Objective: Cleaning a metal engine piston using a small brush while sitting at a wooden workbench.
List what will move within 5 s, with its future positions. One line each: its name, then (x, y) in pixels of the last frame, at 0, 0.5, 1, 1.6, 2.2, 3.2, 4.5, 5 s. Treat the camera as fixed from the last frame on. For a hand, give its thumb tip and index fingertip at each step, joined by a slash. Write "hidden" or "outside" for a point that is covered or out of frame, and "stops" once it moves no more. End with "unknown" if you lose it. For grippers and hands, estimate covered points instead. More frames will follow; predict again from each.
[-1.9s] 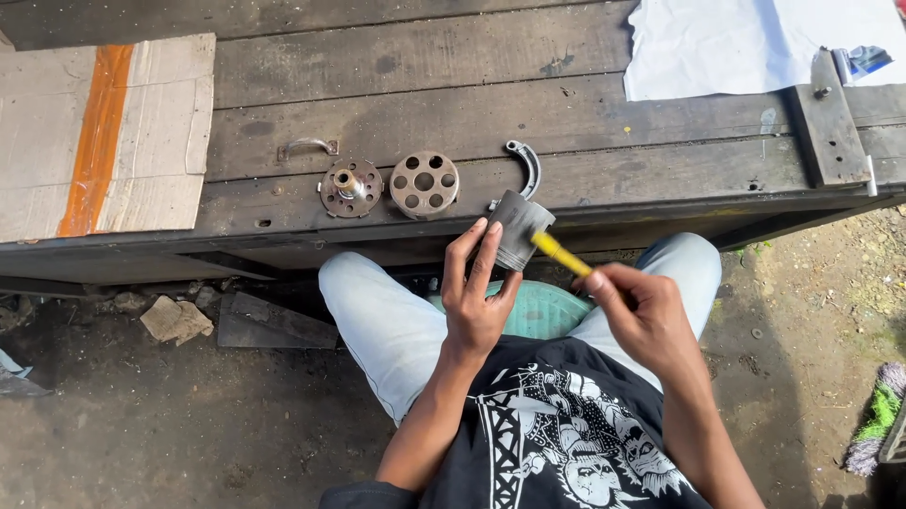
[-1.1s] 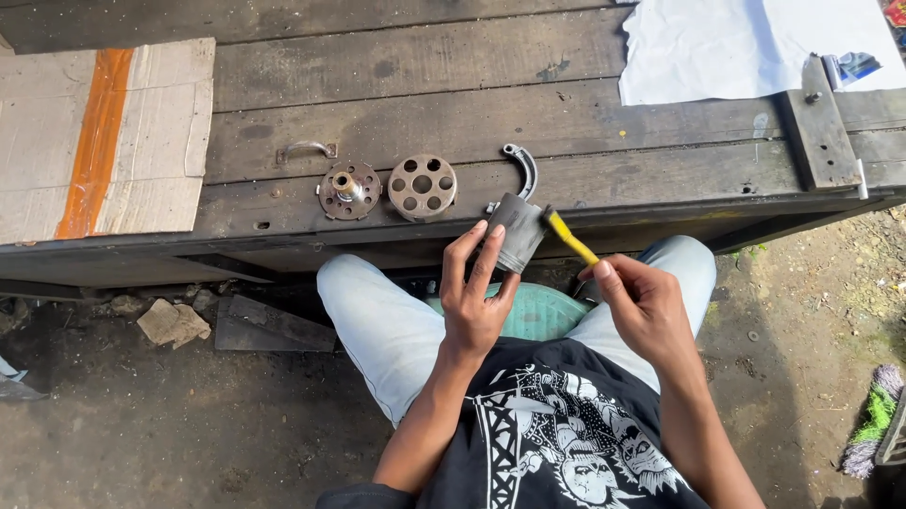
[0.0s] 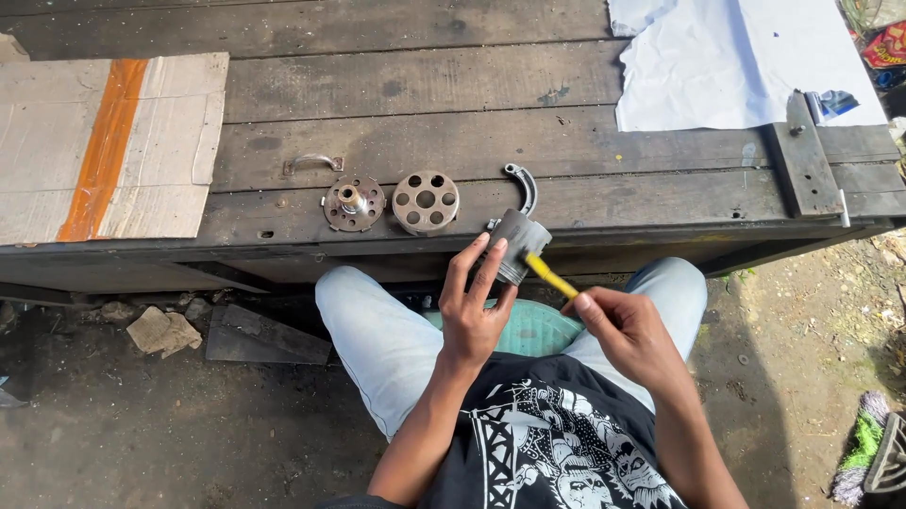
small yellow-handled brush: (562, 287) (555, 297) (565, 290) (578, 268) (583, 268) (577, 274) (570, 288) (579, 276)
right hand: (577, 297)/(578, 334) (573, 306)/(573, 341) (583, 298)/(576, 329) (594, 285)/(582, 313) (605, 288)/(603, 267) (594, 298)/(586, 285) (593, 310)/(585, 298) (599, 300)/(588, 287)

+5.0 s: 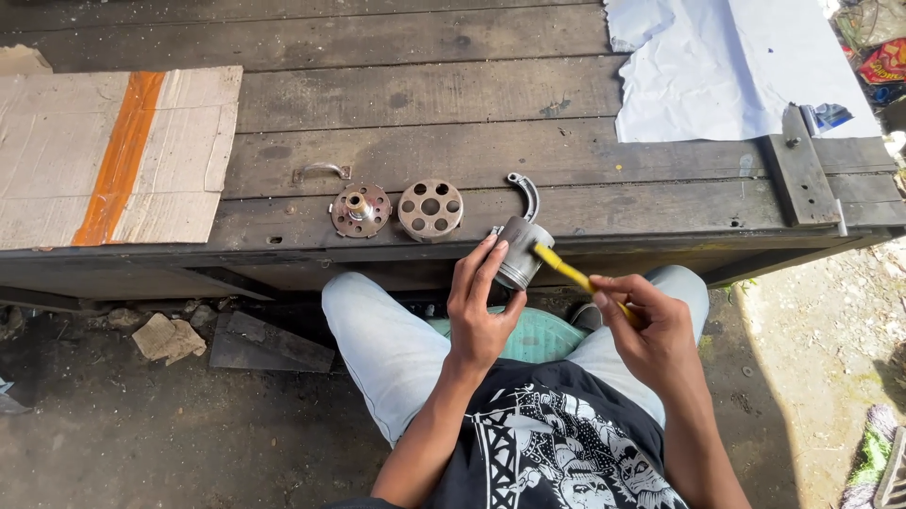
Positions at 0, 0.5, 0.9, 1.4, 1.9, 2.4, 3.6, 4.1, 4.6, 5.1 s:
left hand: (515, 278)/(503, 243) (515, 276)/(503, 244) (519, 279)/(508, 243) (519, 278)/(506, 244) (519, 277)/(500, 240) (529, 282)/(504, 243) (533, 288)/(516, 250) (529, 283)/(517, 249) stops

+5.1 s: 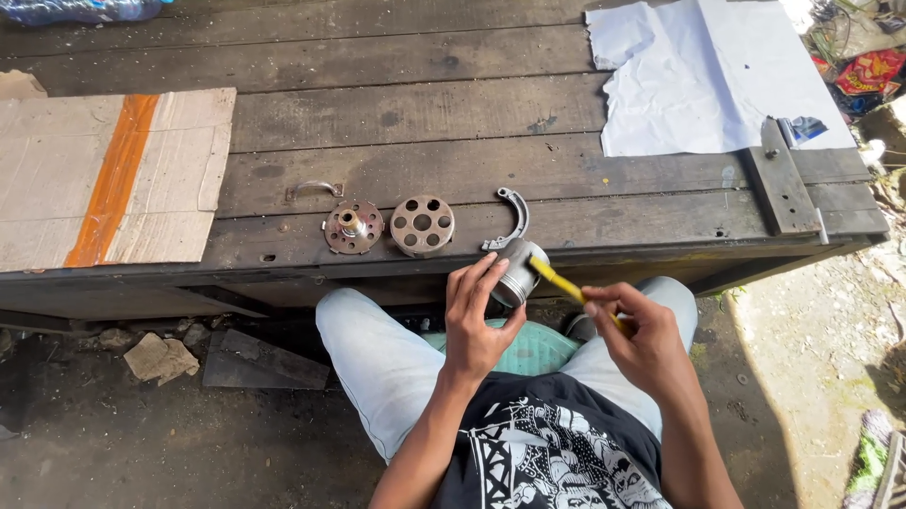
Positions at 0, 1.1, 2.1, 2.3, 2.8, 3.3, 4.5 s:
grey metal engine piston: (517, 273) (517, 273) (517, 273) (517, 273) (516, 271) (518, 273) (494, 304)
small yellow-handled brush: (578, 294) (582, 289) (575, 296) (581, 291) (567, 312) (582, 296) (551, 329)
left hand: (517, 296)/(503, 261) (517, 297)/(505, 262) (518, 296)/(504, 262) (520, 297)/(506, 263) (518, 297)/(504, 261) (519, 298)/(505, 262) (468, 273)/(510, 269)
right hand: (586, 317)/(579, 302) (593, 309)/(586, 289) (588, 317)/(578, 299) (595, 313)/(586, 297) (583, 325)/(571, 314) (592, 312)/(582, 291) (567, 339)/(554, 331)

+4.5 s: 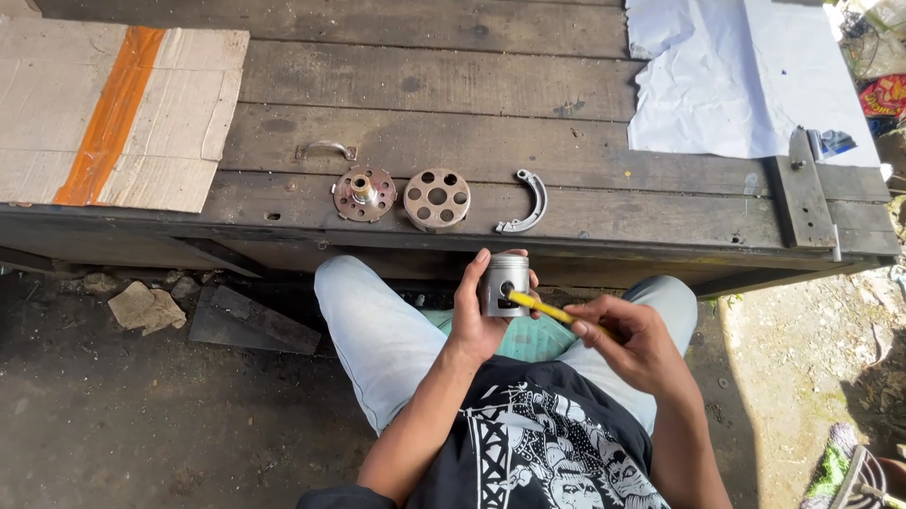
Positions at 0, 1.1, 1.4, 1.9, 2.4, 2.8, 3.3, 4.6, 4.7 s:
small yellow-handled brush: (563, 317) (573, 329) (568, 323) (575, 306) (583, 304) (575, 315) stops
left hand: (483, 251)/(525, 251) (510, 259)/(550, 271) (515, 260)/(547, 271) (511, 255)/(541, 276) (518, 260)/(553, 268) (514, 259)/(549, 266) (511, 257)/(548, 265) (500, 254)/(549, 263) (498, 255)/(543, 264)
right hand: (579, 329)/(566, 319) (588, 346)/(579, 336) (586, 339)/(575, 329) (593, 331)/(585, 320) (603, 327)/(592, 316) (592, 336)/(586, 334) (591, 334)/(582, 326) stops

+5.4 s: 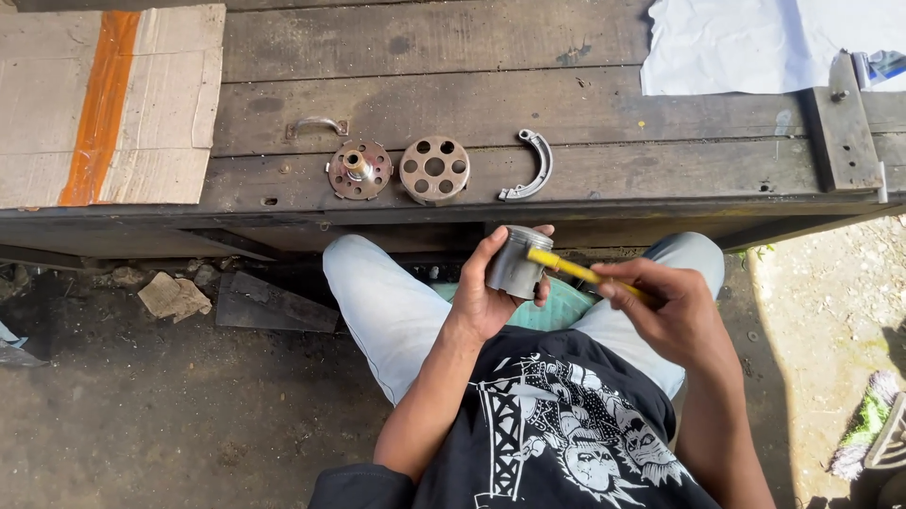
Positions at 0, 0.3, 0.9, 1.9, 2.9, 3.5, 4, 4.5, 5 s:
grey metal engine piston: (518, 262) (517, 261) (520, 260) (513, 263) (517, 262) (509, 255) (509, 250) (510, 245) (495, 238)
small yellow-handled brush: (587, 276) (581, 295) (588, 279) (596, 285) (585, 304) (584, 298) (584, 291) (559, 297) (535, 294)
left hand: (501, 229)/(550, 229) (501, 230)/(554, 230) (514, 241)/(558, 241) (487, 227)/(565, 238) (492, 223)/(551, 253) (479, 221)/(546, 256) (476, 219)/(546, 248) (472, 220)/(544, 237) (448, 226)/(517, 218)
right hand: (604, 295)/(596, 276) (595, 311)/(586, 301) (604, 294)/(595, 280) (613, 299)/(603, 286) (601, 315)/(589, 303) (598, 312)/(585, 302) (597, 299)/(584, 289) (580, 309)/(567, 294) (548, 317)/(536, 309)

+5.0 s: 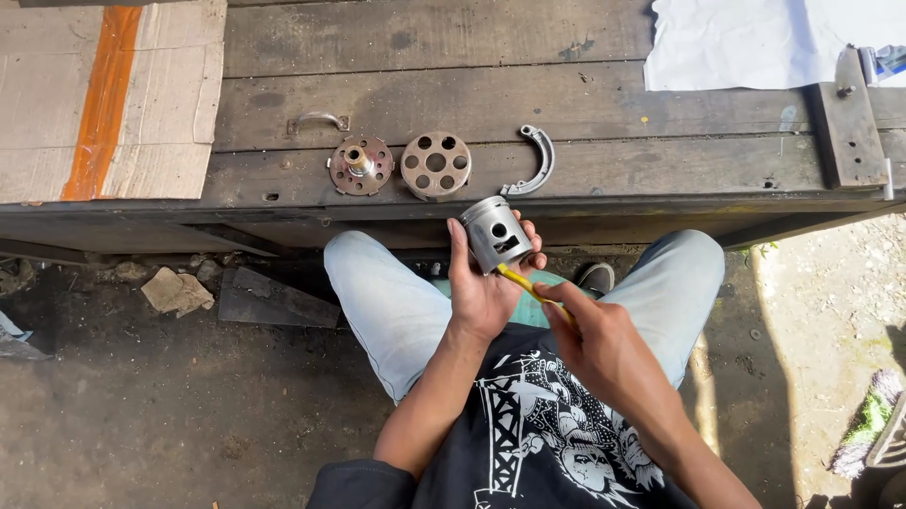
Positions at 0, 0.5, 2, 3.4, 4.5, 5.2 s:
grey metal engine piston: (495, 233) (501, 233) (508, 233) (515, 235) (510, 234) (507, 231)
small yellow-handled brush: (535, 290) (544, 280) (556, 271) (545, 269) (540, 271) (534, 268)
left hand: (449, 221)/(518, 213) (454, 224)/(521, 211) (487, 218)/(524, 224) (495, 219)/(532, 228) (498, 217)/(519, 225) (480, 214)/(513, 222)
right hand: (548, 313)/(536, 305) (557, 297)/(548, 288) (560, 286)/(544, 270) (555, 288)/(542, 276) (551, 294)/(539, 276) (548, 293)/(532, 276)

